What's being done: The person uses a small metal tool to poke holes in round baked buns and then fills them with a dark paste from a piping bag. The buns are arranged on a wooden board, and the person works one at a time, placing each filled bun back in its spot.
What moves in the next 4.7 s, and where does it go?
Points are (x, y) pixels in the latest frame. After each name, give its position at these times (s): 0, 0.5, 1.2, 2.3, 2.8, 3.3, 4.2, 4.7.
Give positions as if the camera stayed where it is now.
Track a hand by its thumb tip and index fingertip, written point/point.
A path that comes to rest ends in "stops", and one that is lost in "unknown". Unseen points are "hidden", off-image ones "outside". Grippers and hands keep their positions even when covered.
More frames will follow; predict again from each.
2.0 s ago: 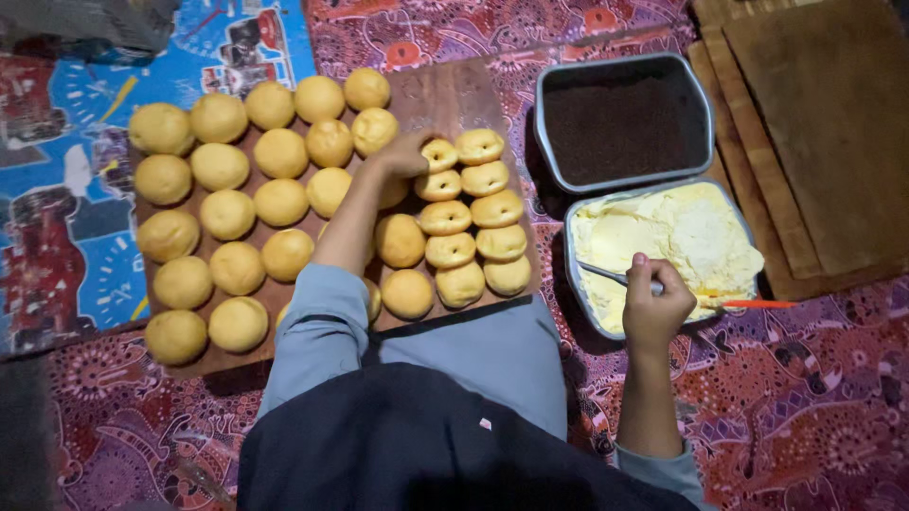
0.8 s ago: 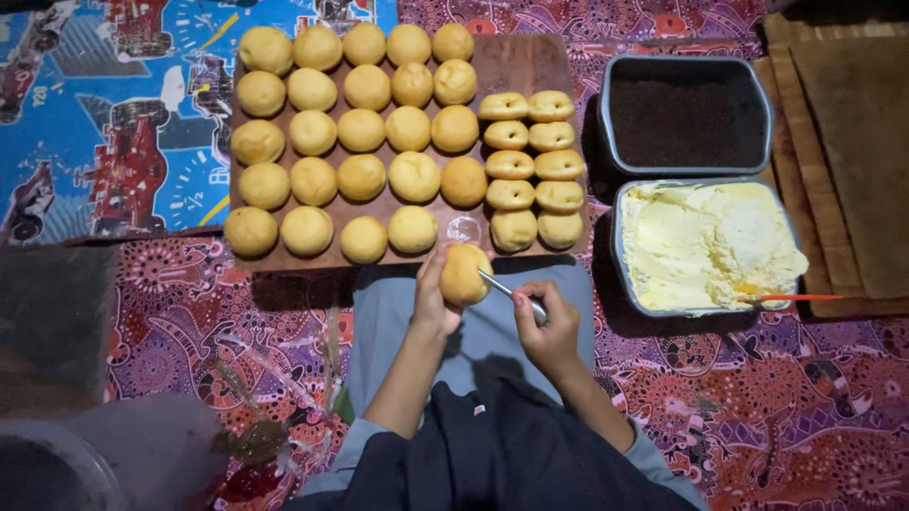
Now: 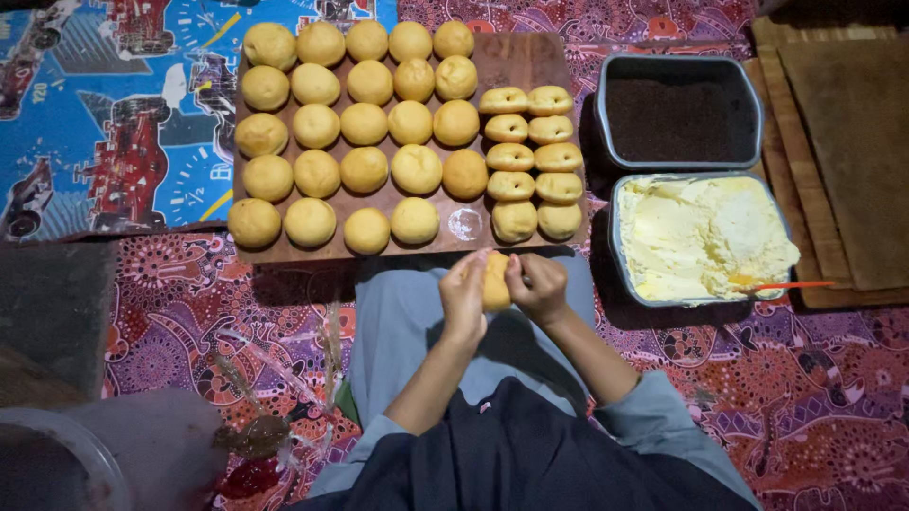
small metal tool: hidden hidden (636, 278) (546, 281) hidden hidden (603, 238) (663, 274)
round golden bun: (493, 281) (486, 272) (472, 228) stops
round golden bun: (464, 173) (464, 173) (466, 176) (483, 272) (501, 303) (504, 296) (479, 202) (471, 192)
left hand: (481, 254)/(489, 250) (500, 260)/(492, 243) (469, 211)/(469, 176) (471, 262)/(475, 230) (516, 287)/(519, 264) (504, 266)/(508, 261) (483, 221)/(488, 184) (459, 128)/(447, 113)
right hand: (510, 258)/(515, 266) (503, 248)/(509, 255) (654, 258)/(651, 271) (551, 271)/(552, 274) (528, 281)/(535, 290) (529, 270)/(536, 281) (619, 218)/(608, 228) (679, 255)/(668, 271)

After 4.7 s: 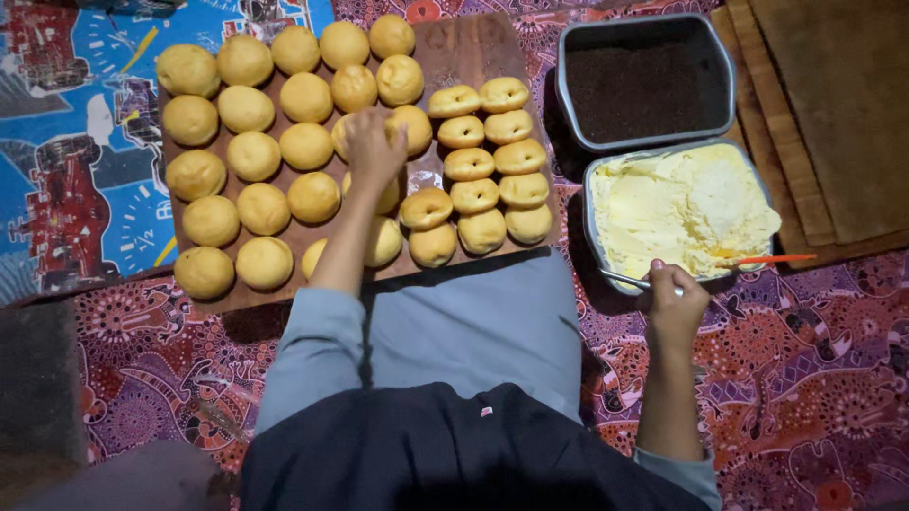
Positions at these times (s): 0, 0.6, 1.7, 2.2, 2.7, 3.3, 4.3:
small metal tool: (639, 284) (511, 263) hidden (575, 266) (625, 280) (548, 266) (498, 303)
round golden bun: (408, 131) (428, 230) (487, 304) (427, 202) (421, 183) stops
round golden bun: (399, 80) (399, 80) (399, 80) (399, 80) (399, 80) (403, 125) (464, 307)
left hand: (409, 138)/(394, 122) (393, 209)/(406, 194) (475, 277)/(477, 263) (425, 222)/(437, 176) (410, 149)/(416, 131) (394, 124)/(386, 104) (464, 277)/(473, 267)
right hand: (655, 263)/(644, 280) (521, 263)/(521, 263) (513, 266)/(517, 280) (595, 242)/(587, 258) (643, 257)/(632, 276) (554, 258)/(554, 260) (500, 277)/(497, 289)

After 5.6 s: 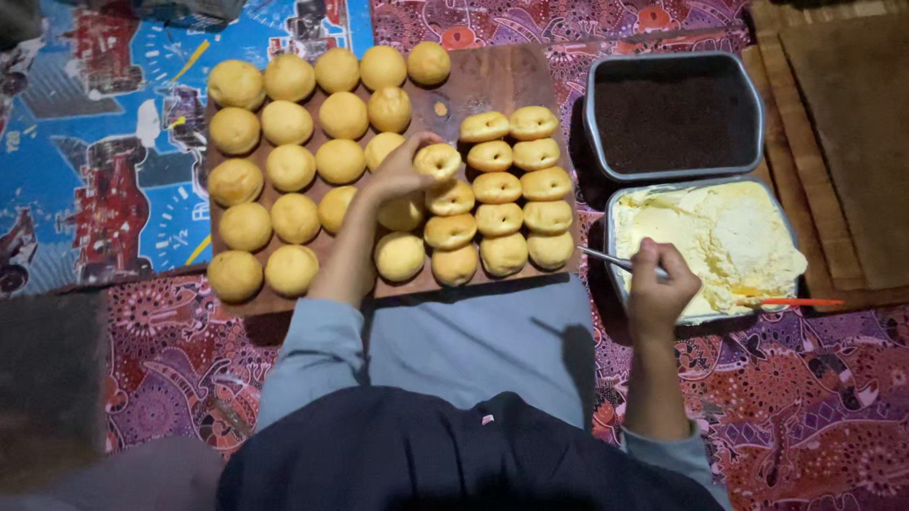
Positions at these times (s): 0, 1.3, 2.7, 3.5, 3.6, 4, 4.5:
small metal tool: (621, 263) (609, 266) hidden (576, 253) (624, 254) (656, 309) (579, 316)
round golden bun: (428, 64) (455, 156) (495, 321) (469, 206) (447, 154) (436, 129) (438, 140)
left hand: (444, 184)/(442, 143) (423, 129)/(448, 126) (484, 291)/(497, 282) (476, 224)/(481, 174) (449, 175)/(449, 129) (425, 139)/(431, 110) (416, 263)/(384, 243)
right hand: (650, 241)/(638, 255) (619, 259)/(618, 261) (524, 301)/(525, 307) (592, 228)/(589, 241) (648, 234)/(636, 246) (675, 291)/(666, 305) (591, 300)/(587, 309)

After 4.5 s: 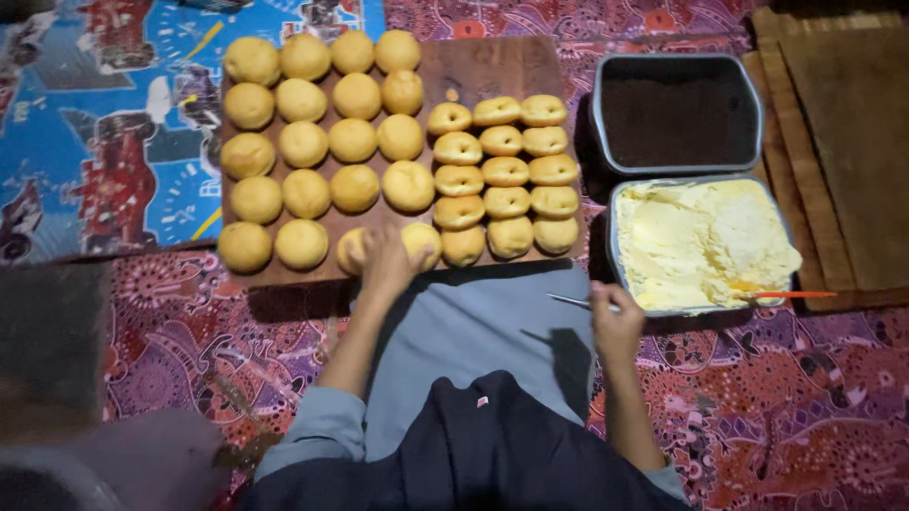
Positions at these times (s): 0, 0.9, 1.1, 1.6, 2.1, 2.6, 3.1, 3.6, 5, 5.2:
small metal tool: (584, 302) (508, 332) (488, 340) (523, 330) (556, 320) (587, 311) (519, 287) (490, 332) (521, 324) (515, 317)
round golden bun: (418, 246) (439, 355) (444, 349) (452, 342) (458, 309) (413, 266) stops
round golden bun: (408, 186) (408, 186) (408, 186) (408, 186) (408, 186) (419, 199) (421, 238) (447, 307) (482, 325) (470, 321)
left hand: (426, 248)/(396, 228) (451, 331)/(453, 320) (442, 327)/(453, 317) (444, 312)/(454, 308) (471, 338)/(453, 286) (414, 205)/(399, 187) (398, 240)/(402, 213) (442, 294)/(441, 270) (471, 305)/(478, 290) (483, 325)/(469, 284)
right hand: (596, 286)/(592, 296) (469, 341)/(477, 350) (482, 325)/(486, 335) (466, 313)/(473, 323) (475, 289)/(482, 292) (600, 289)/(595, 304) (522, 288)/(524, 287) (500, 318)/(508, 326) (503, 299)/(508, 309) (497, 294)/(503, 305)

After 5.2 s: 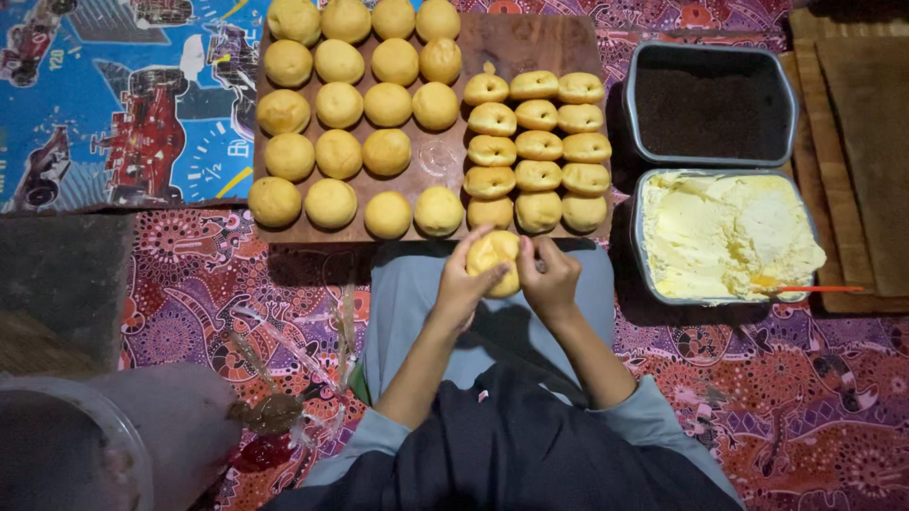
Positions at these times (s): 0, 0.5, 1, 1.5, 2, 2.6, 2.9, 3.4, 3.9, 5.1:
small metal tool: (538, 263) (586, 272) (636, 280) (642, 281) (554, 238) (529, 294) (534, 280) (533, 257) (549, 228) (607, 238)
round golden bun: (494, 263) (481, 259) (446, 173) (438, 184) stops
round golden bun: (435, 106) (435, 106) (435, 106) (436, 96) (467, 187) (489, 287) (494, 289) (495, 278) (513, 224) (442, 156)
left hand: (509, 263)/(496, 227) (484, 299)/(485, 235) (436, 190)/(458, 156) (438, 101)/(412, 65) (460, 199)/(435, 158) (499, 261)/(504, 253) (497, 251)/(504, 247) (493, 244)/(500, 241) (519, 259)/(521, 200) (442, 86)/(425, 64)
right hand: (524, 238)/(528, 250) (594, 251)/(596, 257) (648, 265)/(646, 268) (653, 269)/(651, 275) (563, 243)/(561, 238) (528, 276)/(533, 285) (527, 257)/(528, 270) (506, 246)/(512, 261) (551, 209)/(554, 219) (620, 221)/(614, 231)

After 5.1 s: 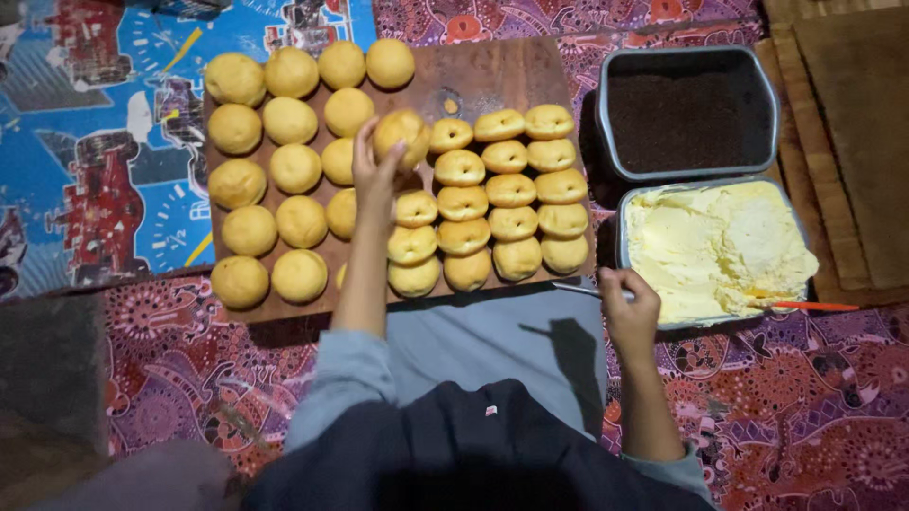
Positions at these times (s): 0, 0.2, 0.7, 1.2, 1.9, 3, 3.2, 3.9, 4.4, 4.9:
small metal tool: (592, 291) (535, 292) (519, 372) (539, 357) (538, 354) (614, 299) (641, 318) (580, 279) (541, 290) hidden
round golden bun: (401, 138) (412, 226) (469, 362) (499, 380) (494, 380) (412, 182) (413, 177) stops
round golden bun: (389, 64) (389, 64) (389, 64) (389, 64) (389, 64) (389, 64) (389, 64) (415, 58) (465, 280) (496, 384)
left hand: (402, 146)/(381, 121) (374, 212)/(402, 197) (473, 335)/(480, 309) (492, 331)/(511, 327) (492, 333)/(503, 329) (407, 198)/(419, 161) (401, 194)/(415, 159) (429, 79)/(404, 38) (424, 241)/(455, 236) (503, 335)/(516, 332)
right hand: (604, 273)/(599, 282) (542, 294)/(543, 292) (525, 358)/(530, 363) (516, 340)/(524, 347) (511, 338)/(517, 349) (636, 282)/(628, 295) (661, 302)/(653, 313) (592, 259)/(589, 269) (553, 290)/(556, 288) (524, 357)/(532, 362)

